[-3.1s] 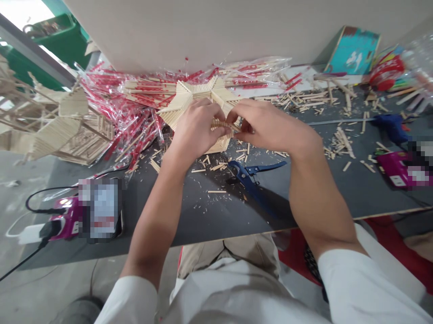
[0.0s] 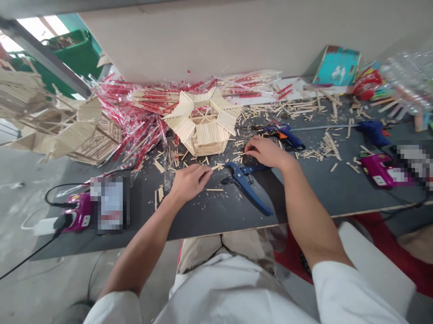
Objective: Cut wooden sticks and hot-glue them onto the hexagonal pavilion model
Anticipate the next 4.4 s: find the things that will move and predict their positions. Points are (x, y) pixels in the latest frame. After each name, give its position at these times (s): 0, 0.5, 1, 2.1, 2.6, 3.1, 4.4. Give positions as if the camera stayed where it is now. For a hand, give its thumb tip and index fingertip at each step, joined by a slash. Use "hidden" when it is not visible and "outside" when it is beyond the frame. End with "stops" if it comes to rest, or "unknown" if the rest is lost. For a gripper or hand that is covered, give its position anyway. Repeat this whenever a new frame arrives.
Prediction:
short wooden stick: hidden (244, 137) (232, 153) (259, 125) (253, 137) (236, 154) (237, 153)
short wooden stick: hidden hidden hidden (203, 147) hidden hidden (232, 157)
left hand: (210, 172)/(212, 172) (229, 160)/(230, 160) (231, 157)/(232, 157) (207, 149)/(210, 149) (223, 157)/(226, 153) (235, 162)/(235, 165) (235, 162)/(235, 164)
right hand: (248, 151)/(247, 153) (242, 147)/(247, 140) (233, 159)/(233, 154) (257, 128)/(260, 115) (253, 133)/(252, 129) (233, 157)/(238, 151) (235, 147)/(238, 150)

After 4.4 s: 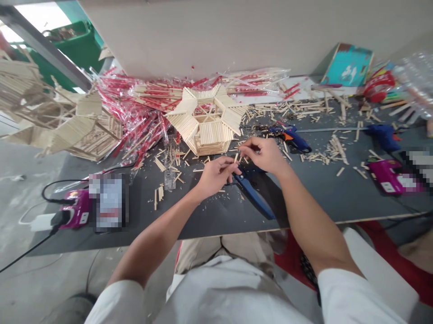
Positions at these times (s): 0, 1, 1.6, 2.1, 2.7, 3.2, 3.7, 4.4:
short wooden stick: (241, 154) hidden hidden (243, 125) (242, 127) (245, 118) (241, 128) hidden
short wooden stick: (236, 158) (234, 156) (243, 151) (253, 143) (240, 137) (238, 140) (236, 138) (235, 138)
left hand: (239, 164)/(238, 165) (240, 160)/(238, 161) (251, 154)/(246, 157) (263, 146)/(256, 151) (249, 140)/(245, 149) (246, 140)/(242, 149) (242, 140)/(246, 146) (241, 138)/(245, 145)
right hand: (239, 148)/(242, 151) (235, 114)/(241, 108) (237, 128)/(234, 117) (243, 127)/(246, 115) (239, 126)/(246, 119) (242, 122)/(247, 113) (237, 125)/(239, 121) (230, 133)/(233, 129)

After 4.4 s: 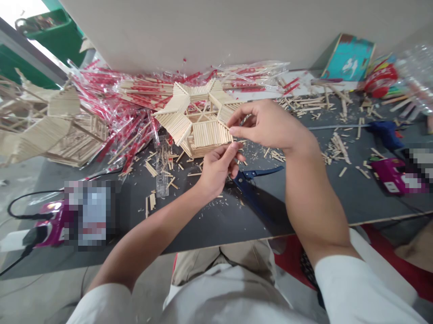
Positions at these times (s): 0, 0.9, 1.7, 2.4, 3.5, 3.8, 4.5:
short wooden stick: (231, 140) (234, 143) (233, 145) (238, 146) (216, 170) stops
left hand: (239, 140)/(243, 148) (234, 144)/(241, 149) (232, 142)/(240, 149) (240, 147)/(241, 157) (213, 178)/(209, 184) stops
right hand: (226, 135)/(229, 130) (231, 134)/(229, 130) (228, 135)/(228, 129) (231, 128)/(234, 124) (213, 176)/(222, 173) stops

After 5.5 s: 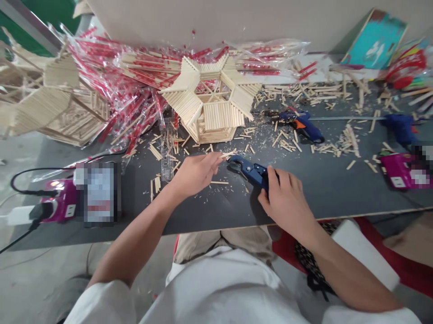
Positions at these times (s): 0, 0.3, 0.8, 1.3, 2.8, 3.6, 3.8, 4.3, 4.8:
blue-handled cutters: (256, 175) (253, 173) (237, 175) (236, 176) (234, 173) (234, 172) (234, 172) (236, 173) (239, 183)
left hand: (217, 163)/(222, 163) (216, 162)/(221, 163) (219, 162)/(216, 169) (219, 162)/(215, 167) (219, 162)/(216, 168) (218, 161)/(217, 166) (218, 159)/(216, 165) (215, 157)/(215, 160) (214, 158)/(219, 155)
right hand: (265, 188)/(270, 167) (257, 189)/(252, 181) (237, 191)/(233, 181) (232, 195)/(230, 182) (237, 189)/(237, 196) (237, 191)/(236, 193) (237, 190)/(236, 193) (239, 186)/(245, 194) (240, 195)/(253, 174)

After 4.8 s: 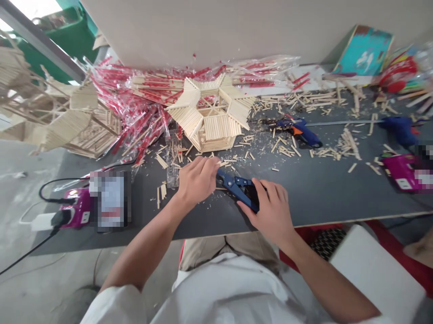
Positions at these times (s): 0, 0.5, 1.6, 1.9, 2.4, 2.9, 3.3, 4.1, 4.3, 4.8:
blue hot glue gun with orange trigger: (300, 130) (300, 130) (300, 130) (300, 130) (300, 130) (303, 119) (306, 110) (282, 79) (275, 83) (271, 86)
short wooden stick: hidden hidden (225, 159) hidden hidden hidden (302, 119) (279, 95) (272, 97) (267, 98)
left hand: (215, 166)/(219, 163) (217, 166)/(221, 160) (226, 170)/(222, 160) (225, 169)/(225, 160) (226, 170)/(224, 164) (225, 169)/(222, 162) (226, 171)/(223, 163) stops
right hand: (241, 200)/(253, 180) (274, 175)/(270, 168) (225, 160)/(227, 159) (222, 162)/(229, 158) (226, 165)/(233, 160) unknown

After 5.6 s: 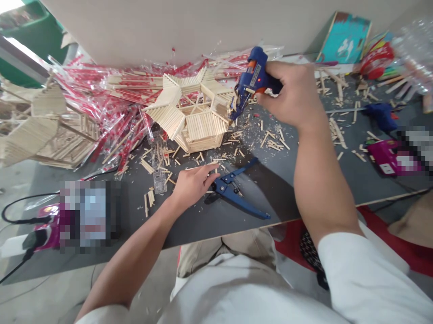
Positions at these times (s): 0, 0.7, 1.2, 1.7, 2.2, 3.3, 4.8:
blue hot glue gun with orange trigger: (253, 78) (255, 76) (258, 71) (266, 65) (288, 90) (281, 120) hidden
short wooden stick: (251, 91) (252, 91) (255, 89) (258, 86) hidden hidden (233, 129)
left hand: (218, 174)/(217, 167) (217, 174)/(218, 167) (218, 174)/(218, 167) (217, 174)/(217, 166) (216, 170)/(213, 164) (213, 176)/(205, 172) (220, 173)/(210, 175)
right hand: (261, 98)/(265, 90) (262, 94)/(266, 88) (262, 90)/(260, 79) (264, 88)/(264, 65) (284, 112)/(292, 104) (209, 167)/(208, 174) (239, 132)/(232, 130)

